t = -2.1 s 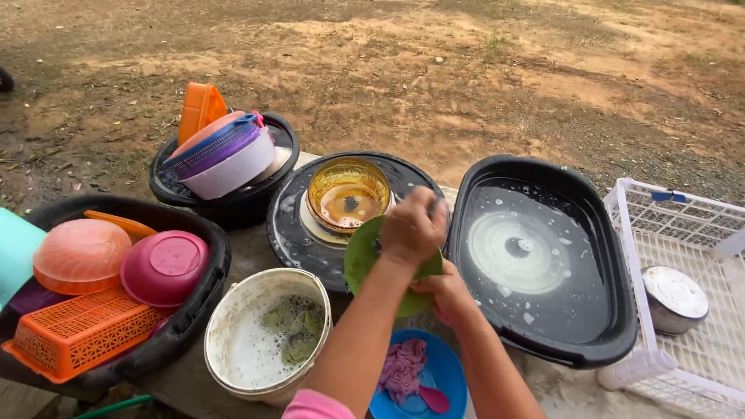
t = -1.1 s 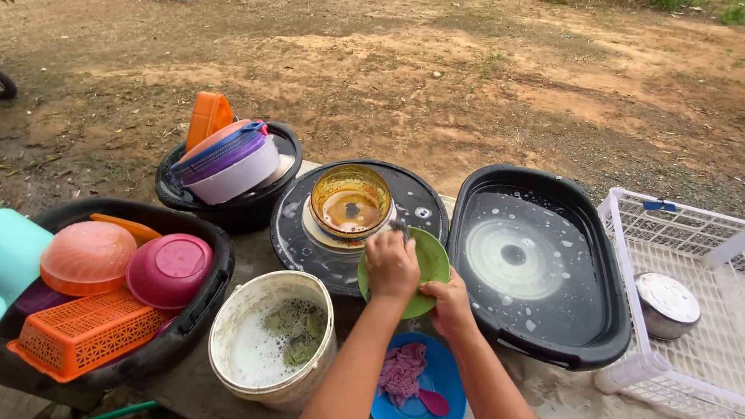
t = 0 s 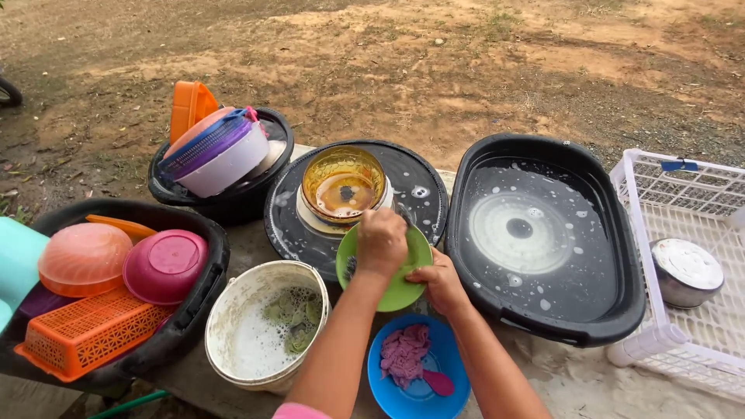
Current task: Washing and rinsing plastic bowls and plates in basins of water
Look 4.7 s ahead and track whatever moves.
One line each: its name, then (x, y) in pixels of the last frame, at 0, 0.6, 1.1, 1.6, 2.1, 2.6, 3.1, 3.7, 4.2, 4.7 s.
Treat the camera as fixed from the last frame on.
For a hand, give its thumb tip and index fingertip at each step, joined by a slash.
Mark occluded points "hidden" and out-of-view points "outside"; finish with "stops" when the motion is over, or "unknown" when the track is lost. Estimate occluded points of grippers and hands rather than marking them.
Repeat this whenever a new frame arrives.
grey metallic scouring pad: (382, 233) (372, 232) (393, 249) (384, 244) (367, 242) (387, 260) (377, 250) (360, 268) (380, 233) (392, 232)
left hand: (407, 234)/(406, 238) (395, 231)/(395, 236) (400, 242)/(403, 250) (394, 238)/(395, 244) (387, 241)/(391, 245) (397, 250)/(396, 257) (381, 255)/(385, 258) (357, 227)/(351, 236) (390, 246)/(390, 238) (407, 235)/(409, 235)
right hand: (405, 278)/(410, 257) (402, 276)/(407, 256) (405, 275)/(407, 253) (405, 275)/(406, 253) (405, 274)/(407, 252) (408, 273)/(408, 248) (405, 272)/(408, 247) (399, 266)/(404, 245) (408, 284)/(413, 262) (407, 297)/(411, 271)

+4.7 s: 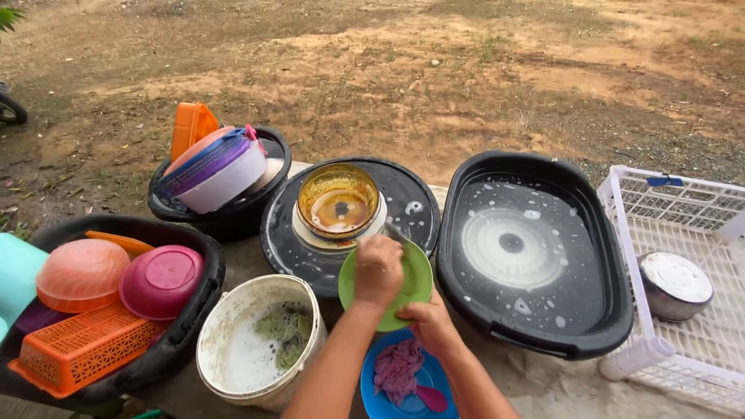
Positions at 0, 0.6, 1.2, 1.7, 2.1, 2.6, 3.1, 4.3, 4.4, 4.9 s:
green plastic plate: (387, 283) (373, 287) (372, 291) (374, 287) (434, 266) (436, 276) (430, 277) (426, 278) (427, 273) (436, 256)
grey metallic scouring pad: (385, 246) (370, 237) (376, 248) (346, 240) (377, 261) (388, 264) (386, 259) (381, 274) (381, 246) (402, 237)
left hand: (400, 249)/(402, 248) (378, 249)/(384, 253) (380, 261)/(384, 263) (365, 250)/(362, 245) (387, 277)/(388, 265) (394, 275)/(394, 277) (390, 267)/(392, 269) (375, 279)/(383, 281) (383, 254)/(384, 258) (406, 249)/(402, 242)
right hand: (401, 310)/(405, 284) (396, 314)/(403, 271) (391, 315)/(401, 274) (394, 301)/(400, 265) (432, 251)/(428, 226) (434, 252)/(428, 236) (430, 250)/(427, 236) (426, 247)/(423, 235) (426, 248)/(420, 234) (441, 238)/(442, 229)

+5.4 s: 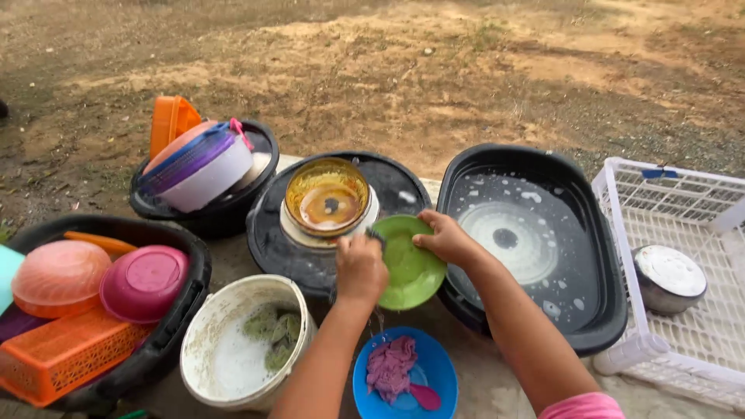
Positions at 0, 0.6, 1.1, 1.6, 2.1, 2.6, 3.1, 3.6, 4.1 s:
green plastic plate: (403, 262) (401, 261) (398, 268) (396, 274) (394, 267) (411, 251) (408, 265) (398, 277) (395, 279)
grey metallic scouring pad: (370, 243) (394, 277) (405, 279) (376, 281) (392, 268) (344, 253) (390, 214) (422, 212) (391, 189)
left hand: (376, 259)/(380, 261) (398, 280)/(400, 287) (409, 279)/(412, 289) (416, 267)/(414, 273) (399, 272)/(394, 272) (359, 251)/(353, 255) (413, 227)/(407, 228) (427, 198)/(421, 203) (412, 190)/(406, 192)
right hand: (412, 244)/(410, 227) (410, 239)/(410, 229) (408, 239)/(405, 231) (405, 238)/(405, 233) (403, 241)/(402, 233) (429, 239)/(425, 222) (426, 273)/(423, 244) (426, 284)/(419, 262) (419, 285)/(410, 253)

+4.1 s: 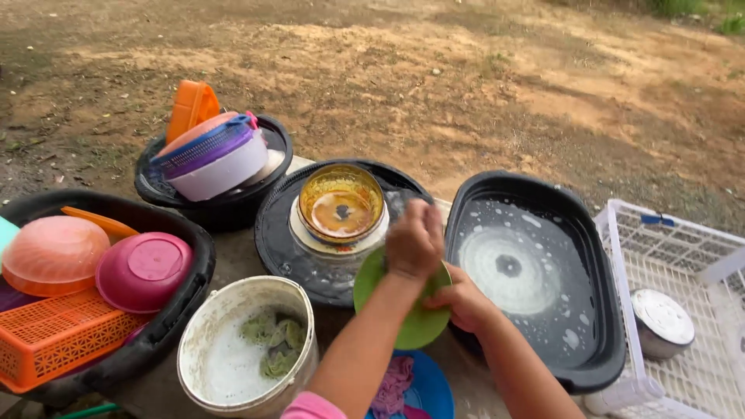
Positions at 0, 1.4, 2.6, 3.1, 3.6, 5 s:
green plastic plate: (402, 297) (399, 273) (400, 284) (399, 280) (405, 282) (407, 264)
grey metallic scouring pad: (410, 207) (385, 194) (383, 241) (395, 254) (355, 210) (245, 316)
left hand: (431, 211)/(423, 212) (398, 201)/(390, 201) (408, 240)/(405, 245) (423, 256)/(418, 262) (379, 217)/(372, 213) (291, 287)/(288, 279)
right hand: (425, 306)/(418, 272) (425, 290)/(420, 257) (422, 294)/(420, 272) (427, 287)/(424, 264) (425, 287)/(423, 262) (427, 271)/(429, 247)

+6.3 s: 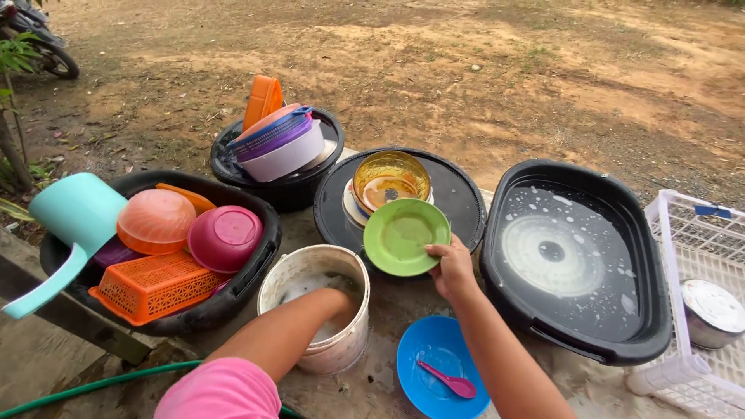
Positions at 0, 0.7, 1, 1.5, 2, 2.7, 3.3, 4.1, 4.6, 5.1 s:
green plastic plate: (407, 237) (431, 247) (445, 276) (422, 281) (457, 268) (454, 259) (451, 275) (528, 254) (552, 296) (552, 296)
pink dishcloth: hidden (444, 261) (450, 262) (459, 251) (464, 278) (484, 261) (464, 237) (406, 240) (405, 245) (418, 235)
pink plastic spoon: (449, 381) (449, 381) (449, 381) (449, 381) (449, 381) (449, 381) (449, 381) (449, 381) (441, 357) (433, 260)
left hand: (355, 315)/(352, 311) (440, 248)/(440, 238) (452, 270)/(448, 246) (462, 253)/(457, 225) (485, 317)/(474, 267) (487, 245)/(488, 248) (470, 245)/(460, 231) (406, 232)/(400, 230) (417, 237)/(402, 237) (426, 229)/(411, 229)
right hand: (427, 249)/(436, 231) (443, 277)/(452, 255) (459, 300)/(465, 278) (453, 310)/(459, 291) (484, 286)/(485, 270) (465, 270)/(468, 262) (482, 258)/(469, 262) (514, 274)/(521, 266) (447, 368)/(452, 371) (452, 276)/(447, 279)

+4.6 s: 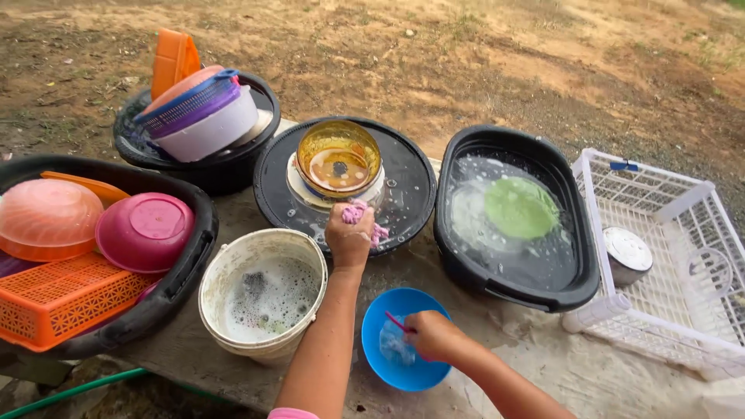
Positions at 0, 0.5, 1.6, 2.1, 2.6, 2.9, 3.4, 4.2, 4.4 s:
pink dishcloth: (360, 220) (373, 208) (405, 205) (401, 208) (425, 229) (426, 223) (423, 190) (390, 199) (435, 244)
pink plastic spoon: (403, 326) (391, 233) (456, 255) (528, 252) stops
blue plastic bowl: (407, 340) (407, 340) (411, 209) (396, 232) (427, 217) (421, 215) (393, 243) (415, 218) (415, 216)
left hand: (371, 210)/(355, 211) (380, 202)/(365, 203) (410, 196)/(394, 196) (397, 212)/(398, 210) (438, 227)/(427, 223) (432, 222)/(428, 218) (420, 168)/(415, 181) (396, 205)/(396, 203) (451, 237)/(448, 217)
right hand: (409, 335)/(414, 337) (409, 247)/(404, 250) (453, 237)/(461, 221) (425, 216)/(425, 199) (457, 204)/(454, 187) (456, 207)/(453, 188) (427, 254)/(419, 216) (438, 208)/(441, 190) (446, 190)/(446, 188)

